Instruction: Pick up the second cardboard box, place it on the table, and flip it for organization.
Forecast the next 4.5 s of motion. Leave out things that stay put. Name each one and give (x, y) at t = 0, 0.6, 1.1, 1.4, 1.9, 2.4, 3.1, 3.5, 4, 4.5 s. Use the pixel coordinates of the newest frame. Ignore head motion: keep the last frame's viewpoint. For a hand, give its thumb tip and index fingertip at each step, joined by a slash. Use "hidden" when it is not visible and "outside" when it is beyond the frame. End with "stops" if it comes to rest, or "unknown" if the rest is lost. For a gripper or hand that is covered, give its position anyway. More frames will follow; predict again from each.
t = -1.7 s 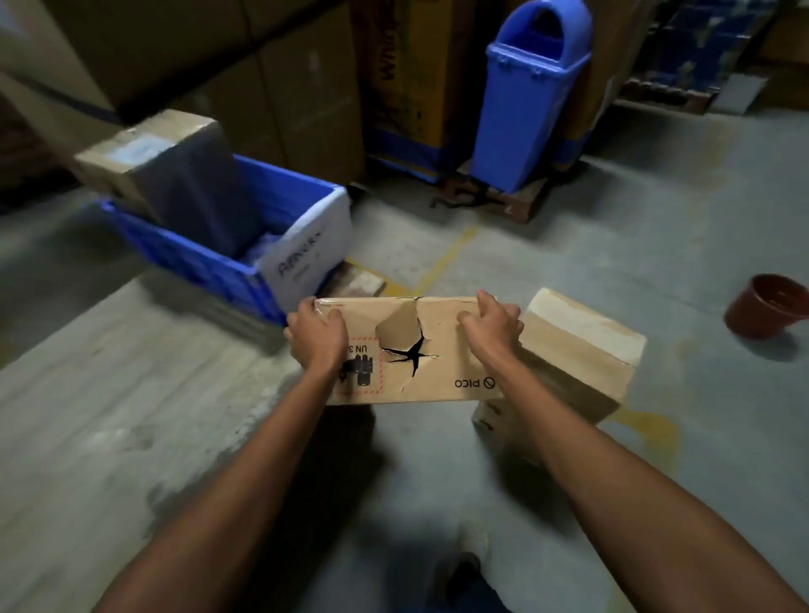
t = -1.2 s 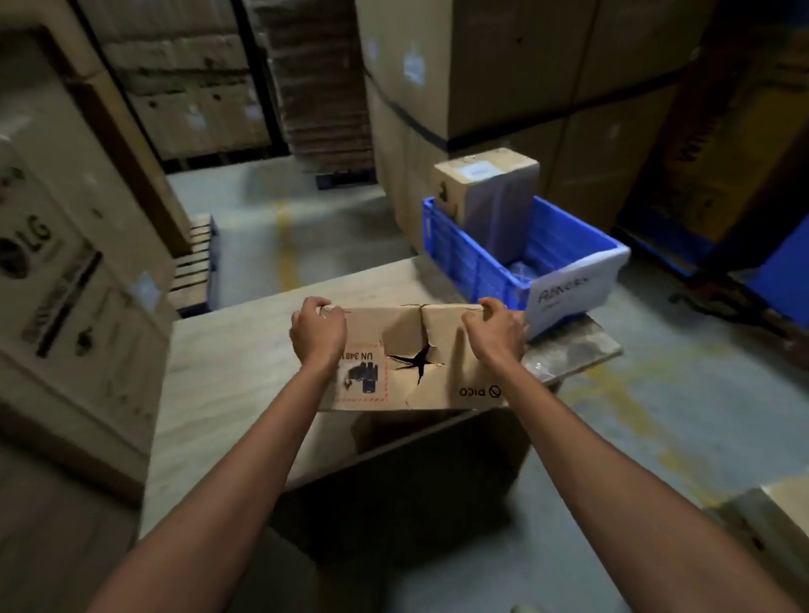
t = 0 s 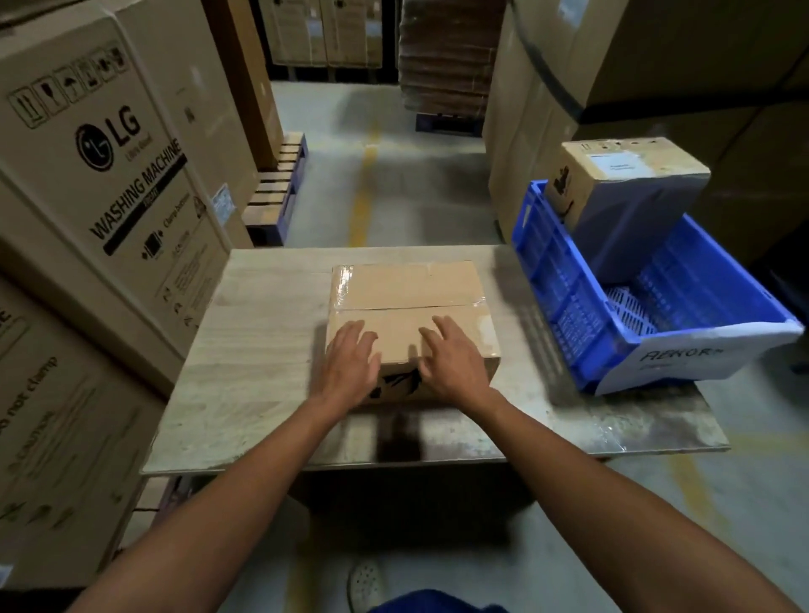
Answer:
left hand: (370, 358)/(368, 343) (381, 357)/(376, 335) (389, 331)/(384, 308) (388, 329)/(385, 309) (394, 307)/(381, 280) (423, 304)/(414, 275) (429, 326)/(430, 308) (402, 337)/(392, 304) (371, 351)/(348, 321) (352, 287)/(321, 274)
right hand: (417, 349)/(424, 328) (409, 351)/(417, 344) (396, 339)/(407, 311) (394, 340)/(407, 314) (390, 325)/(404, 291) (417, 316)/(433, 280) (436, 323)/(447, 311) (420, 343)/(435, 316) (432, 353)/(453, 345) (446, 298)/(483, 282)

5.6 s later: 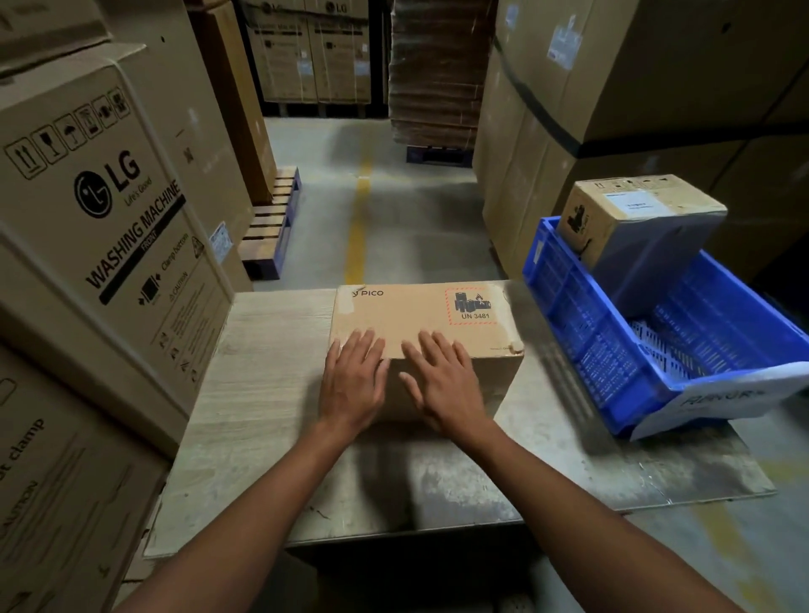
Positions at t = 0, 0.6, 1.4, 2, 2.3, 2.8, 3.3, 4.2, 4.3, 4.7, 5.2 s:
torn PICO cardboard box: (425, 344) (425, 345) (422, 343) (425, 344) (424, 345) (420, 346) (415, 373) stops
left hand: (385, 360)/(379, 344) (393, 330)/(385, 304) (449, 319)/(445, 303) (442, 332)/(433, 312) (380, 310)/(341, 299) (334, 302)/(326, 316) (347, 390)/(330, 395) (379, 380)/(376, 355) (379, 376)/(372, 346) (393, 364)/(388, 354) (438, 375)/(434, 351)
right hand: (403, 368)/(407, 342) (396, 335)/(403, 309) (450, 319)/(458, 294) (471, 330)/(478, 328) (474, 322)/(502, 305) (489, 312)/(508, 324) (484, 386)/(509, 395) (386, 386)/(391, 364) (383, 388)/(392, 358) (397, 381)/(400, 355) (451, 380)/(452, 351)

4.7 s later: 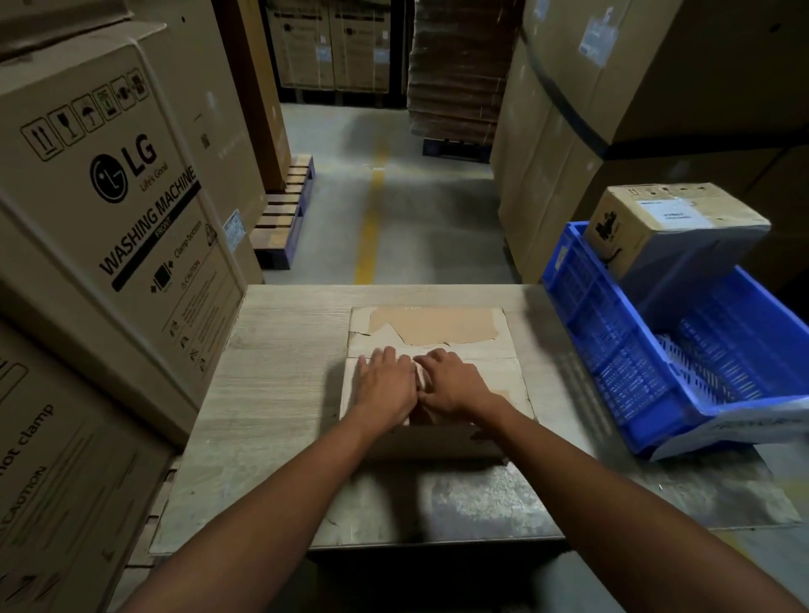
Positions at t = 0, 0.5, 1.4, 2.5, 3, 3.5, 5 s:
torn PICO cardboard box: (434, 377) (431, 375) (431, 379) (431, 362) (431, 366) (433, 365) (429, 360)
left hand: (411, 371)/(404, 360) (457, 385)/(452, 359) (445, 360)/(438, 330) (355, 280)/(337, 293) (361, 346)/(331, 350) (389, 366)/(392, 339) (460, 346)/(457, 330)
right hand: (414, 389)/(418, 362) (470, 391)/(471, 360) (451, 362)/(462, 332) (508, 298)/(526, 317) (519, 351)/(528, 374) (436, 364)/(441, 344) (467, 345)/(467, 338)

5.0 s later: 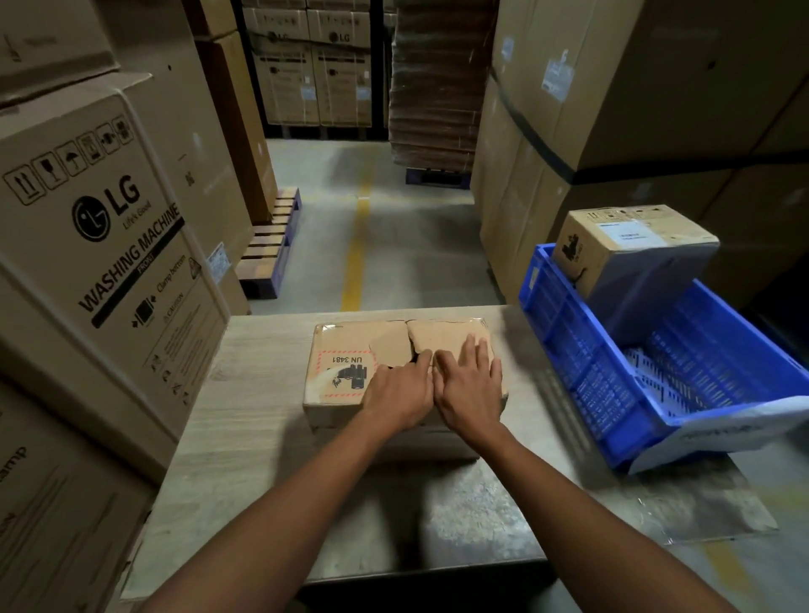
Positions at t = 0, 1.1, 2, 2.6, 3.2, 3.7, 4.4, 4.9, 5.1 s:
torn PICO cardboard box: (402, 383) (411, 355) (383, 382) (384, 375) (387, 381) (388, 380) (389, 375) (398, 416) (399, 418)
left hand: (431, 368)/(429, 353) (364, 355)/(332, 349) (341, 351)/(340, 326) (376, 394)/(372, 370) (389, 346)/(387, 322) (374, 313)/(370, 297) (318, 326)/(367, 338) (329, 395)/(363, 407) (327, 389)/(360, 403)
right hand: (438, 367)/(440, 360) (466, 307)/(491, 287) (432, 347)/(433, 344) (394, 391)/(394, 370) (392, 361)/(400, 329) (379, 336)/(390, 303) (455, 328)/(415, 340) (461, 395)/(429, 418) (465, 390)/(435, 414)

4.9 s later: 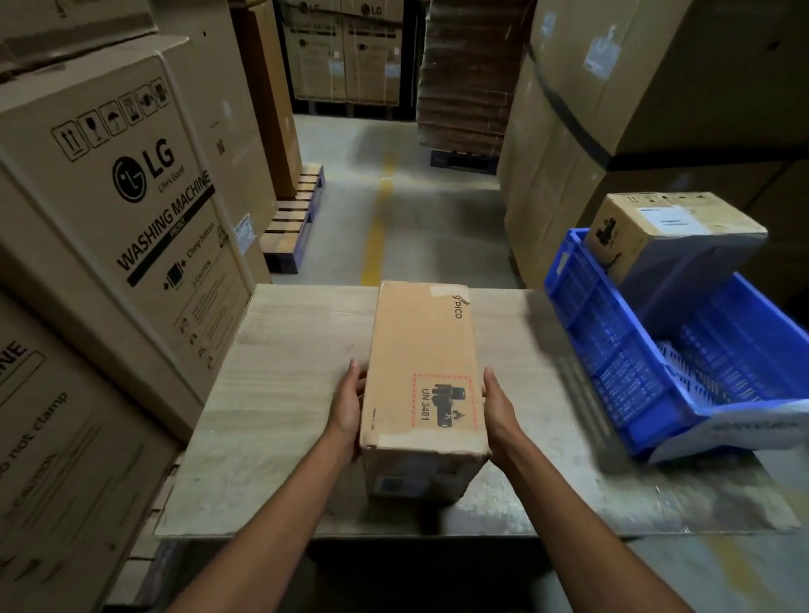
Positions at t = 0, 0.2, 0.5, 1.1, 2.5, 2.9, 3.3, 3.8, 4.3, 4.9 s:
torn PICO cardboard box: (423, 386) (423, 387) (428, 385) (420, 354) (424, 364) (427, 369) (428, 366) (435, 366) (437, 368) (480, 356)
left hand: (357, 361)/(388, 375) (355, 354)/(386, 371) (373, 318)/(418, 343) (348, 304)/(393, 321) (428, 346)/(420, 312) (427, 299)/(424, 290) (424, 299)/(423, 278) (414, 295)/(418, 274) (400, 314)/(354, 304) (441, 314)/(404, 315)
right hand: (488, 370)/(454, 390) (491, 365)/(460, 387) (487, 324)/(453, 343) (506, 316)/(474, 333) (434, 347)/(444, 318) (433, 303)/(442, 294) (429, 303)/(443, 279) (439, 307)/(451, 279) (466, 316)/(477, 302) (505, 378)/(542, 322)

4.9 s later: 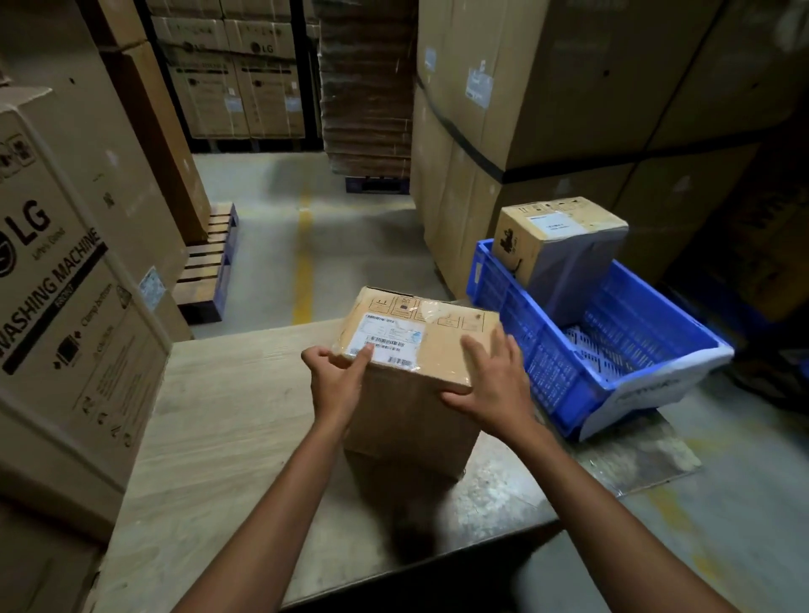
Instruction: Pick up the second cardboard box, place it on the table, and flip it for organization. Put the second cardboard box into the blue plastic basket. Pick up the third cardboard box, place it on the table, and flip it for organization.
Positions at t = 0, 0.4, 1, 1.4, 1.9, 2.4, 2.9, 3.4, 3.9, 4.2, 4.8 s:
torn PICO cardboard box: (415, 377) (474, 316) (672, 183) (658, 249) (610, 289) (607, 292) (595, 289) (595, 289) (595, 289) hidden hidden
left hand: (369, 345)/(333, 353) (434, 277)/(403, 270) (669, 116)/(596, 103) (649, 198)/(621, 191) (611, 271)/(593, 258) (621, 263)/(601, 240) (618, 269)/(593, 251) (634, 277)/(608, 252) outside outside outside
right hand: (439, 394)/(463, 335) (510, 322)/(570, 274) (740, 147)/(799, 92) (740, 184)/(740, 178) (666, 263)/(669, 249) (642, 255)/(638, 234) (635, 268)/(625, 257) (668, 289)/(682, 271) outside outside outside

